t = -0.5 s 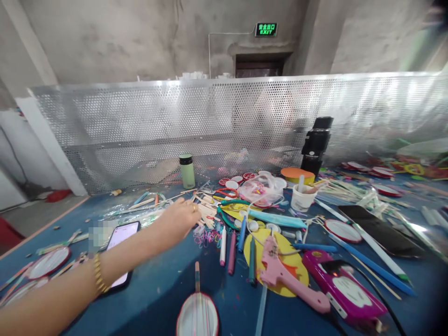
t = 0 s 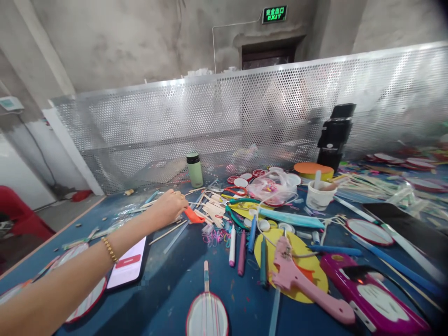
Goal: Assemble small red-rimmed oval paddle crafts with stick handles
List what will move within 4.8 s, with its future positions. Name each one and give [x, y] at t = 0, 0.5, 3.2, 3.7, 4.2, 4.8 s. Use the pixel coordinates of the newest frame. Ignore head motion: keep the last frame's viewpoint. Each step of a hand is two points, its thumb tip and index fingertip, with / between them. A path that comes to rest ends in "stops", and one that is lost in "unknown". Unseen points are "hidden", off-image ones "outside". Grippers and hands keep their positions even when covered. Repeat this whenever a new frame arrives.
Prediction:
green-handled cutting pliers: [234, 211] [234, 211] [220, 217] [246, 250] [276, 205] [272, 214]
left hand: [187, 208]/[184, 211] [177, 218]/[174, 225] [213, 222]/[218, 219] [241, 233]/[240, 238] [202, 205]/[201, 211] [219, 222]/[220, 225]

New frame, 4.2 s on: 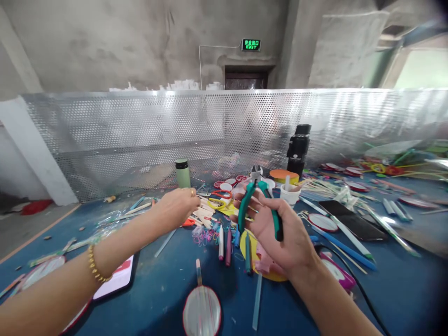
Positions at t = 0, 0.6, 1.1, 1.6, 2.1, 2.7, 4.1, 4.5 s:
green-handled cutting pliers: [258, 198] [254, 208] [256, 208] [244, 214] [221, 233] [224, 230] [218, 235] [225, 232]
left hand: [195, 205]/[194, 210] [208, 222]/[209, 225] [210, 219]/[210, 222] [202, 218]/[203, 217] [197, 218]/[194, 216] [180, 233]/[181, 234] [191, 259]/[197, 256] [210, 262]/[216, 260]
right hand: [258, 201]/[248, 197] [256, 206]/[246, 203] [257, 206]/[244, 206] [244, 214]/[232, 212] [220, 247]/[217, 220] [222, 243]/[221, 219] [216, 247]/[213, 224] [216, 246]/[215, 237]

